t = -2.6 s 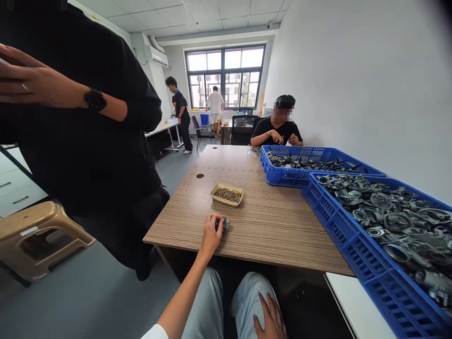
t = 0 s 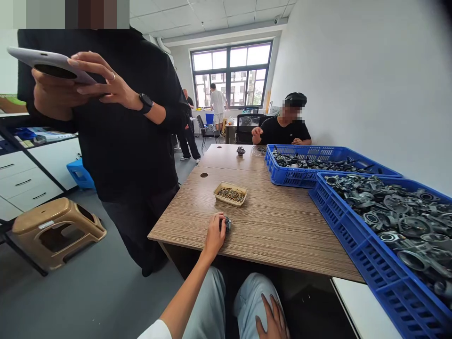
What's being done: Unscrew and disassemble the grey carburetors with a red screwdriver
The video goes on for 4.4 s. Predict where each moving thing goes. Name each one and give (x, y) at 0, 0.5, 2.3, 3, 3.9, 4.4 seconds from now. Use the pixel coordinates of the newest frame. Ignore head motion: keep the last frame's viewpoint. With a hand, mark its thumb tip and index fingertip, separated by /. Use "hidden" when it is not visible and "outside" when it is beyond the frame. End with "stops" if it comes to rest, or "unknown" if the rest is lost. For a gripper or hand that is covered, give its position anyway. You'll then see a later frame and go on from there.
red-handled screwdriver: hidden hidden (157, 179) (199, 216) (260, 242) (266, 242)
left hand: (223, 220)/(226, 220) (223, 220)/(224, 218) (148, 175)/(158, 177) (202, 224)/(203, 218) (230, 232)/(223, 218) (236, 229)/(234, 214)

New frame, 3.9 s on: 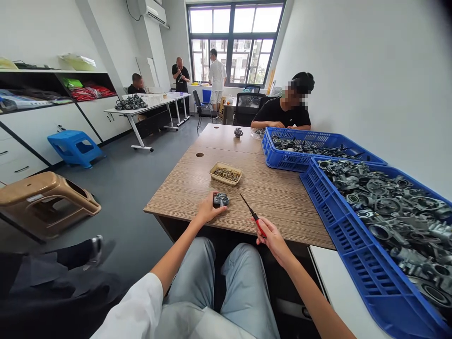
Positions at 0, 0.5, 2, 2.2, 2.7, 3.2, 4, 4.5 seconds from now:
grey metal carburetor: (220, 200) (230, 198) stops
left hand: (226, 208)/(220, 195) (232, 205)/(230, 192) stops
right hand: (258, 220)/(250, 219) (262, 223)/(258, 216) (258, 222)/(259, 221) (259, 222)/(260, 221) (259, 221)/(259, 220) (260, 221)/(260, 219) (260, 221)/(260, 218) (262, 221)/(266, 219)

